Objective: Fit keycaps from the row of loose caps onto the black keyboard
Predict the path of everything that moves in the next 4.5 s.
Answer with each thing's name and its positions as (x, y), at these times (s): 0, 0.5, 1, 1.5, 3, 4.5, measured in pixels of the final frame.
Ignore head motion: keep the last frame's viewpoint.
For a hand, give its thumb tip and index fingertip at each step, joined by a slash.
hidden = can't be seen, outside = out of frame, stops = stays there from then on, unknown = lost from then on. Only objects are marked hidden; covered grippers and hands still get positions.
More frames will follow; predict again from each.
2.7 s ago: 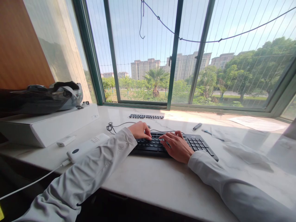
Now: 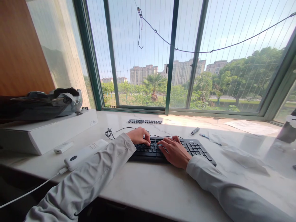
left hand: (151, 146)/(150, 144) (150, 145)/(150, 143) (150, 145)/(150, 142) (150, 146)/(148, 141) (149, 146)/(147, 142) (149, 138)/(145, 136)
right hand: (161, 146)/(158, 146) (160, 150)/(159, 152) (152, 147)/(151, 147) (150, 149)/(151, 148) (147, 153)/(151, 152) (148, 149)/(148, 146)

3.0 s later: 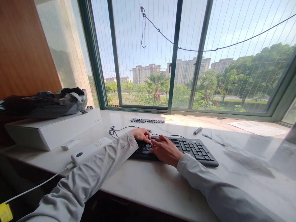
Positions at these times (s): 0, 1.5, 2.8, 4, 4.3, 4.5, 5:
black keycap: hidden hidden hidden (149, 121) (156, 132) (155, 137) (157, 137)
left hand: (152, 145)/(149, 140) (151, 137)/(148, 135) (145, 123)/(144, 122) (149, 121)/(148, 122) (156, 132)/(153, 133) (156, 137)/(152, 138) (157, 139)/(158, 136)
right hand: (149, 151)/(153, 150) (150, 147)/(150, 144) (154, 146)/(154, 142) (157, 142)/(157, 140) (161, 137)/(162, 136) (161, 137)/(161, 136) (160, 138)/(159, 136)

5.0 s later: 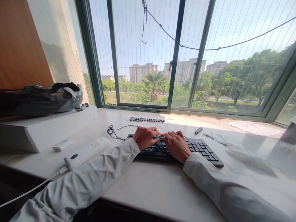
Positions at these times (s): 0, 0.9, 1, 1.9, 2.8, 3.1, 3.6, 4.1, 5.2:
black keycap: (160, 137) (160, 135) (160, 135) (148, 143) (149, 143) (149, 144) (149, 143) (150, 144) hidden
left hand: (160, 139)/(160, 136) (161, 137)/(163, 131) (159, 137)/(162, 131) (149, 144)/(150, 140) (149, 144)/(150, 140) (149, 144)/(149, 140) (150, 144)/(149, 141) (149, 144)/(149, 141) (146, 136)/(144, 135)
right hand: (162, 138)/(161, 136) (164, 136)/(161, 133) (164, 136)/(161, 133) (160, 141)/(161, 144) (156, 149)/(151, 144) (155, 148)/(150, 145) (154, 148)/(150, 146) (154, 148)/(151, 147) (153, 149)/(148, 143)

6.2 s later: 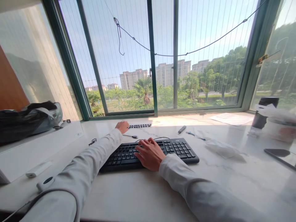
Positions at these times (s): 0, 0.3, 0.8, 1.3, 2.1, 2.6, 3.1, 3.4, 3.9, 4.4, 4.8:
black keycap: hidden hidden (134, 127) (141, 141) (139, 142) (127, 150) stops
left hand: (129, 129)/(128, 129) (130, 129)/(129, 129) (134, 127)/(134, 127) (140, 142)/(140, 143) (138, 146)/(142, 141) (127, 152)/(130, 149) stops
right hand: (135, 154)/(138, 152) (135, 153)/(139, 152) (138, 147)/(141, 146) (143, 141)/(144, 139) (143, 143)/(143, 143) (139, 148)/(138, 146) (137, 150)/(136, 149) stops

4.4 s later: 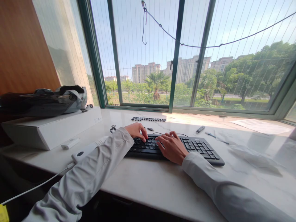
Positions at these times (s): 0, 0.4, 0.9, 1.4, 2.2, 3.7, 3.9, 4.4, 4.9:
left hand: (146, 142)/(148, 139) (146, 143)/(148, 139) (146, 142)/(148, 139) (147, 142)/(148, 139) (147, 142)/(148, 140) (147, 142)/(145, 140) (147, 142)/(144, 140) (146, 142)/(143, 140) (136, 130)/(134, 128)
right hand: (158, 142)/(156, 141) (157, 142)/(156, 141) (157, 142)/(156, 142) (157, 142)/(156, 142) (158, 142)/(156, 142) (148, 145)/(150, 145) (148, 145)/(150, 148) (146, 145)/(148, 146) (144, 147)/(145, 142)

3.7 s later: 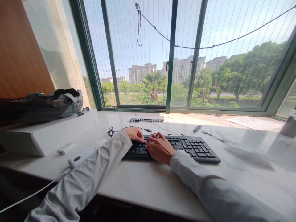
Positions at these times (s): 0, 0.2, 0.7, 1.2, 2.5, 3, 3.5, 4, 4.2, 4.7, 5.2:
black keycap: hidden hidden hidden hidden hidden hidden hidden (150, 121) (155, 129) stops
left hand: (145, 143)/(143, 141) (145, 143)/(143, 142) (145, 143)/(142, 141) (134, 131)/(132, 130) (139, 122)/(138, 122) (139, 122)/(138, 122) (140, 122)/(139, 122) (151, 121)/(149, 122) (154, 131)/(153, 131) (154, 134)/(154, 134) (155, 134)/(156, 131)
right hand: (146, 146)/(148, 147) (146, 146)/(148, 149) (144, 147)/(147, 147) (142, 149)/(144, 144) (146, 145)/(149, 144) (146, 145)/(150, 145) (146, 145)/(150, 145) (153, 137)/(154, 136) (157, 133)/(158, 134) stops

